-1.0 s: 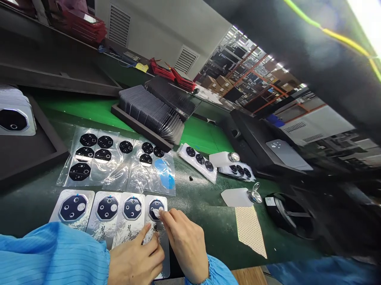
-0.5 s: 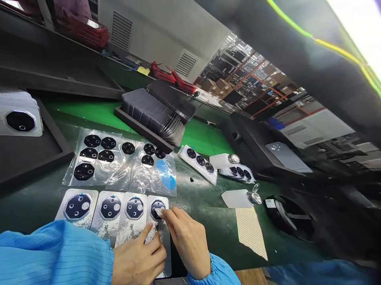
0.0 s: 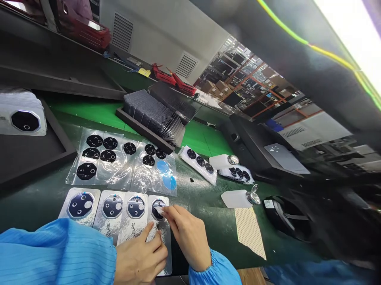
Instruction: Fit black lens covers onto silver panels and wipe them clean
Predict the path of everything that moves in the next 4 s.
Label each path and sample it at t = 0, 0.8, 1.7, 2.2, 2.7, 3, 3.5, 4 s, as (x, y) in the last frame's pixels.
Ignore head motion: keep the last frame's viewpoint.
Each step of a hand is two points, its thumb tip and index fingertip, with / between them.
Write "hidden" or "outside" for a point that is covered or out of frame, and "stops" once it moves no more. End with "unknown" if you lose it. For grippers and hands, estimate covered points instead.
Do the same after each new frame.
small white wiping cloth: (160, 211) (140, 216) (139, 215) (171, 207) (180, 199) (185, 197) stops
left hand: (161, 279)/(161, 254) (144, 271)/(151, 252) (143, 270)/(150, 252) stops
right hand: (167, 212)/(165, 215) (149, 217)/(144, 220) (150, 217)/(145, 221) (177, 213)/(172, 210) (184, 204)/(182, 201) (189, 204)/(186, 200) (191, 204)/(190, 197) (192, 202)/(194, 197)

